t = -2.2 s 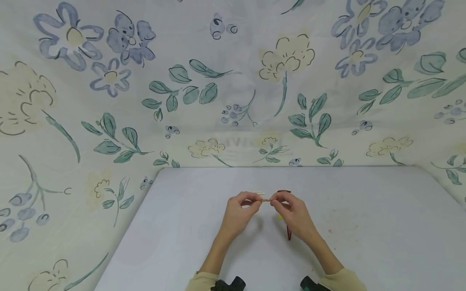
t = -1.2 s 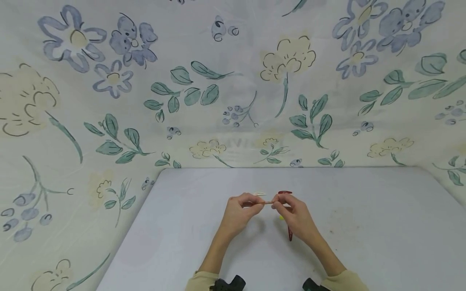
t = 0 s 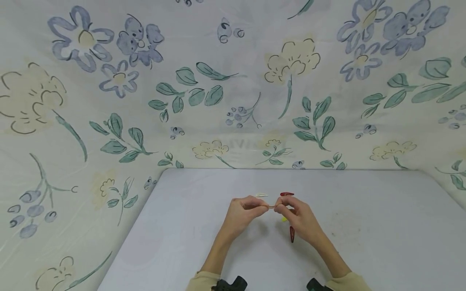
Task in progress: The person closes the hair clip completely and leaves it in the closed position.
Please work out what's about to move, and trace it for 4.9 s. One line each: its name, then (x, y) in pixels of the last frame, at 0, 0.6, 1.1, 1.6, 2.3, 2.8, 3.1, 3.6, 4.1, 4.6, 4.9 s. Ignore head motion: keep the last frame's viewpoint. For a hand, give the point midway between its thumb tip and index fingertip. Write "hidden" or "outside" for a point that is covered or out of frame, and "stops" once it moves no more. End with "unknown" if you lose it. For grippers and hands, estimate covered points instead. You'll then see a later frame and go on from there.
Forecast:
orange snap hair clip: (271, 207) (272, 203) (271, 203) (271, 202) (267, 198) (265, 191) (264, 192) (263, 195) (262, 198) stops
left hand: (255, 205) (256, 201) (256, 199) (255, 201) (251, 197) (248, 190) (248, 191) (247, 196) stops
right hand: (263, 207) (263, 204) (263, 204) (263, 203) (258, 200) (257, 192) (255, 193) (254, 197) stops

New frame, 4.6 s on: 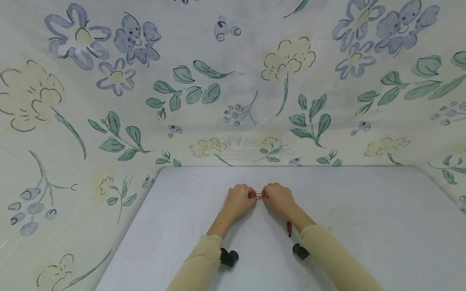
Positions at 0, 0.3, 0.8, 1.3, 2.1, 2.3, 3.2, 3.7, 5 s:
left hand: (244, 197) (244, 197) (243, 197) (241, 193) (255, 195) (259, 197) (269, 212) stops
right hand: (252, 197) (251, 197) (251, 199) (256, 195) (274, 197) (276, 199) (278, 208) stops

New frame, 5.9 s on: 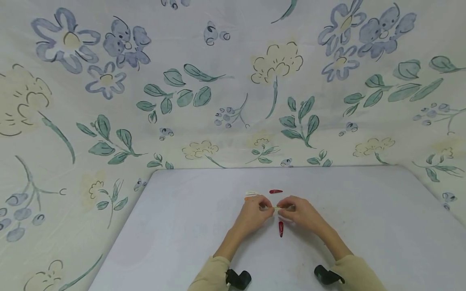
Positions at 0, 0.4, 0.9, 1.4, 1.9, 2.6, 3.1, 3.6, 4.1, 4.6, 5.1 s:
yellow snap hair clip: (276, 209) (272, 199) (269, 191) (268, 189) (268, 186) (268, 186) (268, 187) (268, 188) (268, 188) (269, 187) (275, 183)
left hand: (259, 207) (255, 197) (253, 190) (252, 189) (252, 186) (252, 187) (251, 188) (253, 188) (252, 187) (254, 188) (259, 183)
right hand: (266, 208) (261, 198) (260, 191) (261, 189) (260, 186) (261, 186) (260, 188) (260, 188) (260, 188) (262, 189) (268, 183)

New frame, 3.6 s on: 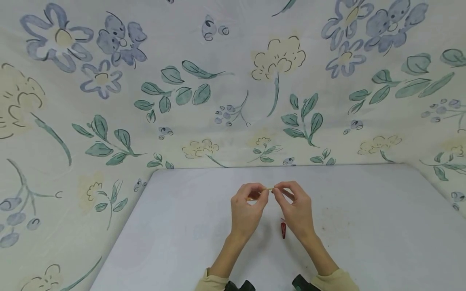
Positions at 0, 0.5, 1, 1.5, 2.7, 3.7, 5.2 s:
yellow snap hair clip: (270, 189) (269, 189) (270, 188) (277, 183) (278, 190) (278, 197) (279, 198)
left hand: (254, 189) (253, 188) (255, 189) (261, 184) (262, 189) (261, 196) (260, 195)
right hand: (262, 189) (262, 190) (264, 190) (270, 183) (271, 189) (271, 195) (273, 194)

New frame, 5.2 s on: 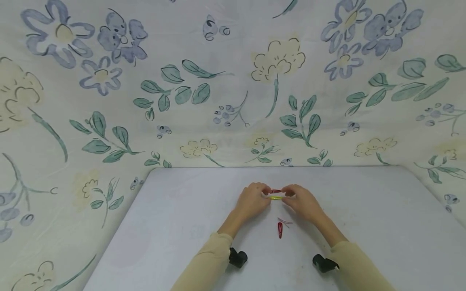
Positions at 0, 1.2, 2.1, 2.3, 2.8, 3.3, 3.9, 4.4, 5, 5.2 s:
pink snap hair clip: (285, 221) (285, 221) (285, 222) (284, 221) (284, 217) (280, 212) (270, 201) (265, 195) stops
left hand: (258, 195) (268, 214) (265, 219) (265, 218) (265, 216) (262, 210) (254, 199) (248, 195) stops
right hand: (270, 195) (276, 216) (275, 222) (275, 222) (275, 219) (270, 212) (262, 201) (256, 195) stops

